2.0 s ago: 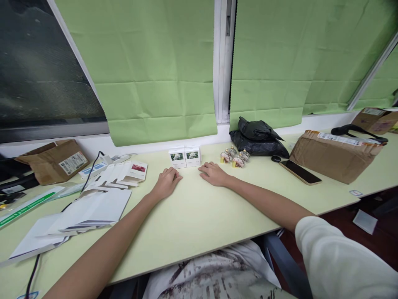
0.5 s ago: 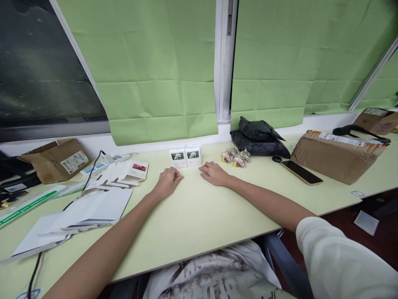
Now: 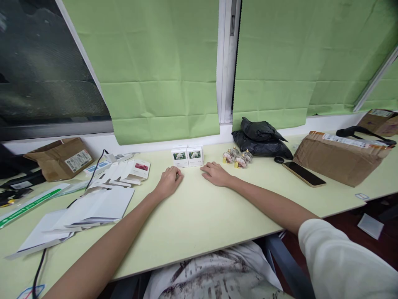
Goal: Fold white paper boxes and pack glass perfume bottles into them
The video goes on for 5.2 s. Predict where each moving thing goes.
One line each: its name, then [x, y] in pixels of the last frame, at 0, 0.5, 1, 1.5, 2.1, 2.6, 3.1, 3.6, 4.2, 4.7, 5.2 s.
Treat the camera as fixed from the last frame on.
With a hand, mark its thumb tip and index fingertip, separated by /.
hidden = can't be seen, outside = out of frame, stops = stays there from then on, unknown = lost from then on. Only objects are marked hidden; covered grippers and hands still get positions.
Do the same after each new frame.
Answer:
round glass perfume bottle: [234, 153] [234, 153] [234, 153] hidden hidden hidden hidden [204, 171] [199, 180] stops
right hand: [203, 174]/[201, 171] [203, 174]/[201, 171] [204, 175]/[202, 173] [225, 151]/[225, 149] [230, 150]/[231, 151] [229, 150]/[231, 150] [229, 148]/[230, 147] [206, 161]/[205, 163] [200, 173]/[199, 174] [199, 174]/[199, 174] [204, 169]/[203, 169]

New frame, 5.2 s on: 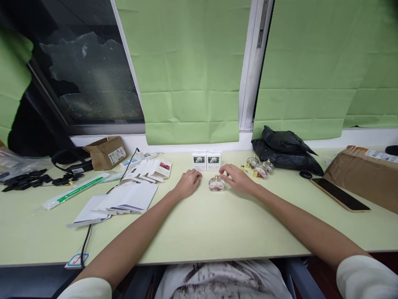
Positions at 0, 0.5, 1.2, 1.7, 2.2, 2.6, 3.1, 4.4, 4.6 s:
left hand: [199, 178]/[202, 178] [199, 178]/[201, 178] [200, 177]/[201, 178] [200, 178]/[201, 178] [200, 178]/[201, 178] [203, 176]/[205, 177] [216, 187]/[212, 186] stops
right hand: [222, 174]/[221, 174] [247, 169]/[245, 168] [238, 169]/[237, 170] [220, 176]/[216, 175] [219, 176]/[214, 175] [218, 176]/[215, 178] [218, 176]/[214, 178] [217, 176]/[214, 177] [221, 173]/[216, 172]

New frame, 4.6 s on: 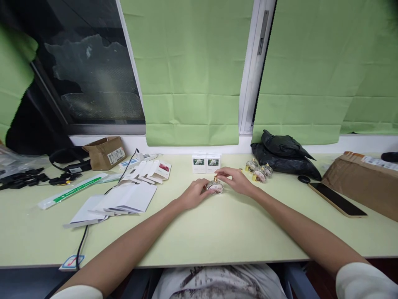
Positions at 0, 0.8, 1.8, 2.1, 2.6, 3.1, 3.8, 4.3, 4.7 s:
round glass perfume bottle: [215, 188] [215, 187] [215, 188] [215, 188] [214, 188] [223, 179] stops
gold bottle cap: [240, 170] [236, 171] [214, 179] [214, 180] [215, 179] [224, 171] stops
right hand: [220, 175]/[216, 174] [236, 173]/[235, 172] [219, 179]/[212, 174] [218, 180]/[212, 175] [216, 187]/[212, 176] [225, 177]/[222, 169] [225, 176]/[223, 166] [243, 160]/[242, 158] [259, 164]/[262, 164]

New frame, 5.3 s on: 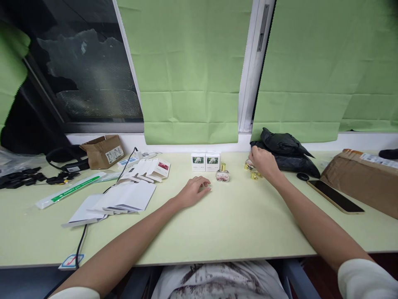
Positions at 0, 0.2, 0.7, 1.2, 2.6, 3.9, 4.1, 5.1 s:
round glass perfume bottle: [253, 164] [234, 166] [220, 191] stops
gold bottle cap: [254, 176] [254, 176] [254, 176] [254, 176] [247, 177] [231, 184] [232, 184] [232, 188]
left hand: [210, 189]/[211, 185] [211, 189]/[211, 184] [215, 196]/[213, 186] [216, 196]/[213, 189] [210, 187]/[213, 187] stops
right hand: [252, 154]/[254, 155] [236, 157]/[238, 161] [218, 178]/[220, 182] [216, 181]/[218, 184] [247, 180]/[247, 179] [233, 189]/[225, 185] [234, 190]/[228, 186] [220, 182]/[218, 183]

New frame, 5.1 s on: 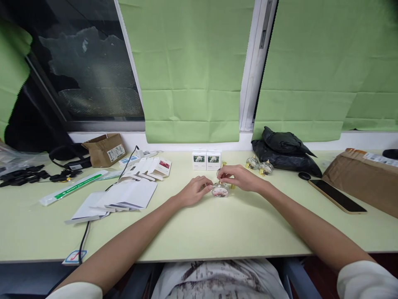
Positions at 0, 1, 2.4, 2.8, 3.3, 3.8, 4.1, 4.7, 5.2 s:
left hand: [212, 186]/[214, 187] [219, 194]/[216, 191] stops

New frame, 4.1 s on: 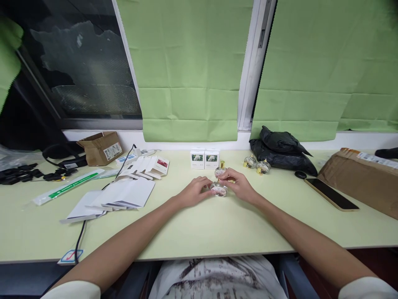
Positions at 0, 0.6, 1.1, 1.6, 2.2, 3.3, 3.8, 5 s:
right hand: [220, 182]/[220, 182] [220, 181]/[222, 183] [223, 181]/[221, 184] [223, 180]/[222, 185] [223, 180]/[221, 182] [226, 176]/[222, 171] [223, 181]/[216, 176] [220, 188]/[217, 174]

